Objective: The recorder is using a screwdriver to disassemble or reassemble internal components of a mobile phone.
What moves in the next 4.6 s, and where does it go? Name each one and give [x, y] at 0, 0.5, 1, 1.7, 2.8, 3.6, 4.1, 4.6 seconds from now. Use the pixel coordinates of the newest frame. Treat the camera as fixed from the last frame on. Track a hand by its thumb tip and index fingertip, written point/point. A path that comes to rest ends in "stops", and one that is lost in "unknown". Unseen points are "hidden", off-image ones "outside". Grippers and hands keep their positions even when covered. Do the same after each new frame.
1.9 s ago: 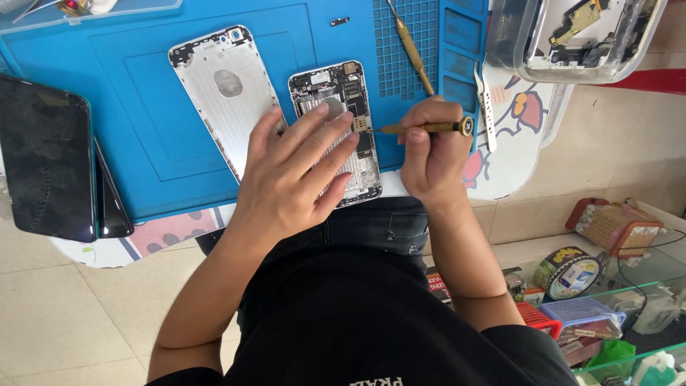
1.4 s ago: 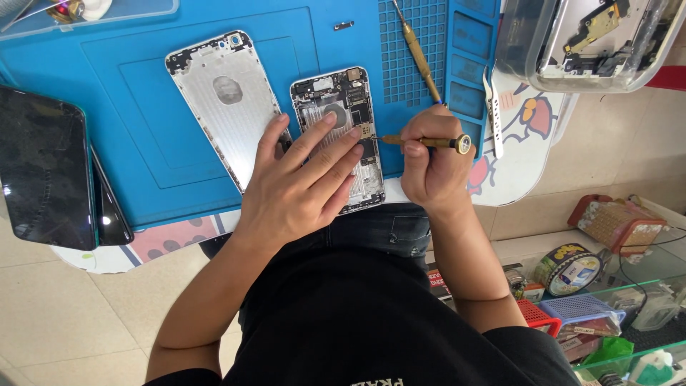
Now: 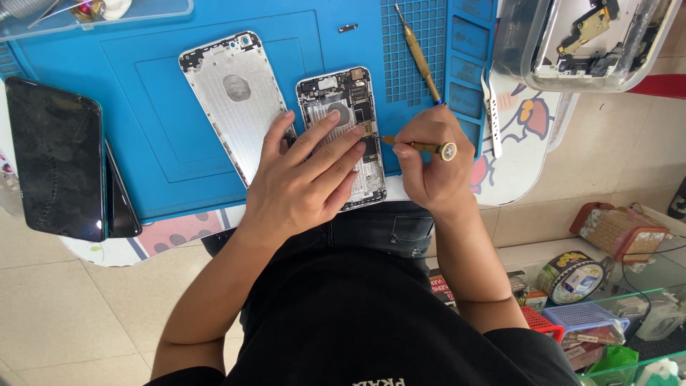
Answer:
gold precision screwdriver with gold cap: [420, 146] [389, 163] hidden hidden [398, 158] [442, 160] [445, 149] [444, 119]
left hand: [357, 173]/[360, 153] [357, 174]/[360, 151] [357, 179]/[360, 156] [356, 180]/[360, 156] [354, 178]/[360, 155] [371, 185]/[364, 161] [375, 164]/[373, 155] outside
right hand: [394, 136]/[408, 136] [383, 167]/[398, 162] [384, 161]/[388, 139] [383, 163]/[388, 133] [388, 173]/[384, 132] [435, 157]/[440, 142] [438, 140]/[440, 132] [444, 109]/[445, 106]

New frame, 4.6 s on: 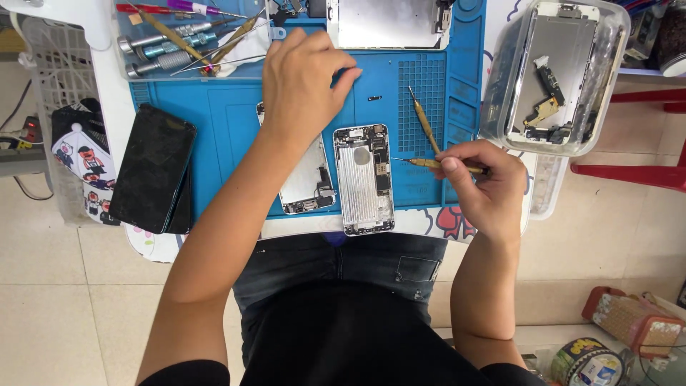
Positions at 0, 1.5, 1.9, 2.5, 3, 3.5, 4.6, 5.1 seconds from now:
gold precision screwdriver with gold cap: [445, 165] [418, 127] [416, 124] [414, 125] [414, 127] [396, 119] hidden hidden
left hand: [357, 73]/[350, 66] [357, 177]/[355, 149] [358, 177]/[355, 150] [357, 179]/[354, 151] [356, 180]/[354, 152] [356, 183]/[354, 153] [351, 187]/[350, 158] [351, 187]/[350, 159]
right hand: [445, 158]/[446, 156] [397, 123]/[403, 119] [395, 119]/[402, 117] [393, 121]/[399, 120] [392, 123]/[400, 122] [376, 128]/[382, 120] [378, 141]/[366, 113] [368, 124]/[387, 113]

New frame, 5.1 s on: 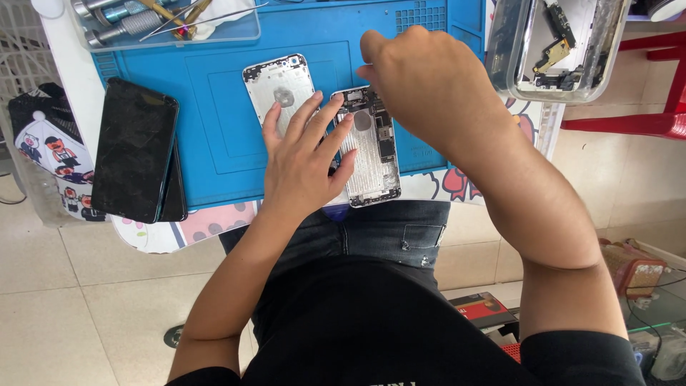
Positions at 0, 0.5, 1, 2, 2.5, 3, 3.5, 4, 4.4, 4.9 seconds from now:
gold precision screwdriver with gold cap: hidden [381, 85] [447, 86] [422, 85] [420, 88] [430, 87] [425, 86] stops
left hand: [352, 152]/[349, 121] [353, 150]/[350, 119] [353, 133]/[350, 113] [352, 90]/[353, 74] [369, 97]/[360, 75] [356, 74]/[350, 67] [363, 6]/outside [354, 28]/[360, 9] [351, 22]/[362, 7] [349, 24]/[362, 6]
right hand: [369, 78]/[388, 63] [386, 88]/[385, 73] [431, 92]/[445, 81] [405, 83]/[415, 81] [406, 87]/[415, 82] [412, 83]/[422, 79] [411, 84]/[419, 81] stops

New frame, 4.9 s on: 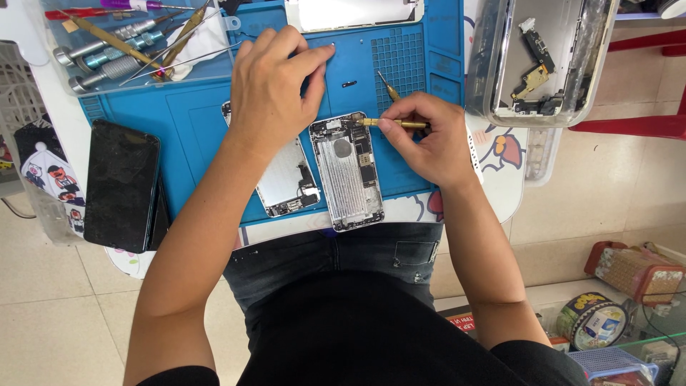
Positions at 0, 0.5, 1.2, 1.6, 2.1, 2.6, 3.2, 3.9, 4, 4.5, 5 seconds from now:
gold precision screwdriver with gold cap: [397, 123] [401, 121] [406, 127] [406, 127] [408, 125] [407, 125] [406, 126] [407, 126] [406, 126] [407, 125] [417, 119]
left hand: [319, 68]/[330, 52] [319, 151]/[319, 129] [265, 190]/[276, 169] [309, 162]/[301, 154] [326, 136]/[317, 136] [326, 131]/[318, 133] [334, 137]/[326, 135] [331, 132]/[325, 131] [331, 132]/[325, 132] [332, 132]/[325, 132] [363, 129]/[358, 123]
right hand: [382, 122]/[388, 119] [390, 121]/[396, 110] [392, 124]/[394, 118] [391, 122]/[393, 115] [393, 120]/[393, 116] [392, 119]/[393, 117] [391, 121]/[391, 119] [390, 120]/[391, 118] [390, 120]/[391, 118] [391, 120]/[392, 118] [406, 111]/[406, 111]

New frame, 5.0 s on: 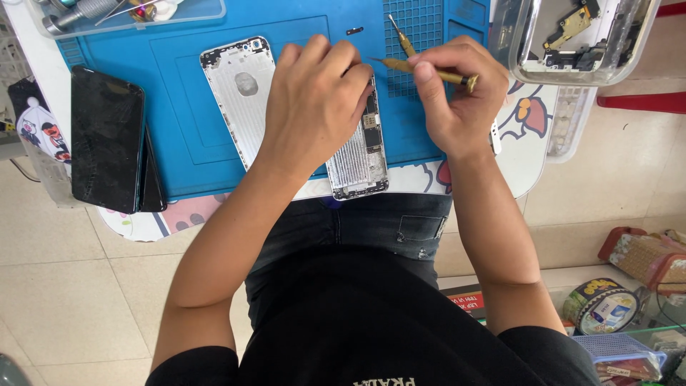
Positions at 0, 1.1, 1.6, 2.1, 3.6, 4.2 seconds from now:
gold precision screwdriver with gold cap: [432, 72] [435, 69] [437, 72] [424, 116] [284, 175] [247, 139]
left hand: [371, 84]/[364, 76] [357, 70]/[348, 74] [354, 75]/[351, 75] [341, 162]/[342, 138] [299, 173]/[286, 166] [255, 132]/[231, 99]
right hand: [420, 63]/[420, 62] [428, 59]/[428, 59] [428, 62]/[428, 61] [407, 118]/[421, 100] [371, 170]/[390, 129] [327, 195]/[379, 138]

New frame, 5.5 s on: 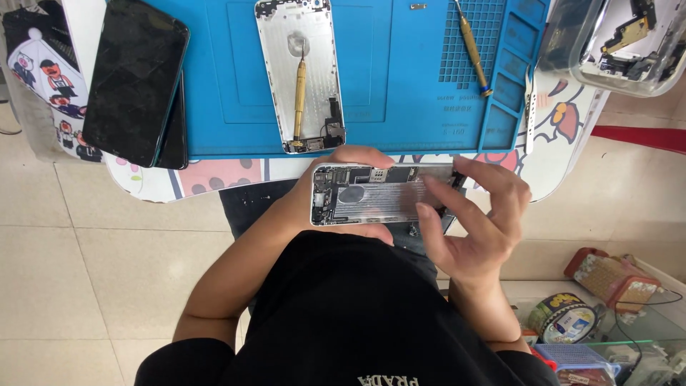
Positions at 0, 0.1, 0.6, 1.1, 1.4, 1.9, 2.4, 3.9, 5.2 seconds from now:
open phone chassis with logic board: [384, 193] [383, 191] [387, 183] [388, 172] [389, 173] [386, 171] [357, 191] [426, 149] [405, 223]
left hand: [383, 245]/[383, 164] [385, 240]/[385, 164] [397, 218]/[379, 155] [403, 213]/[373, 150] [401, 216]/[377, 154] [402, 218]/[376, 147] [357, 187]/[363, 170] [429, 161]/[435, 140] [412, 225]/[406, 224]
right hand: [426, 206]/[433, 187] [411, 206]/[425, 174] [396, 199]/[417, 162] [402, 177]/[416, 158] [408, 166]/[415, 160] [406, 160]/[417, 156] [427, 203]/[431, 192] [460, 165]/[453, 143] [438, 227]/[437, 203]

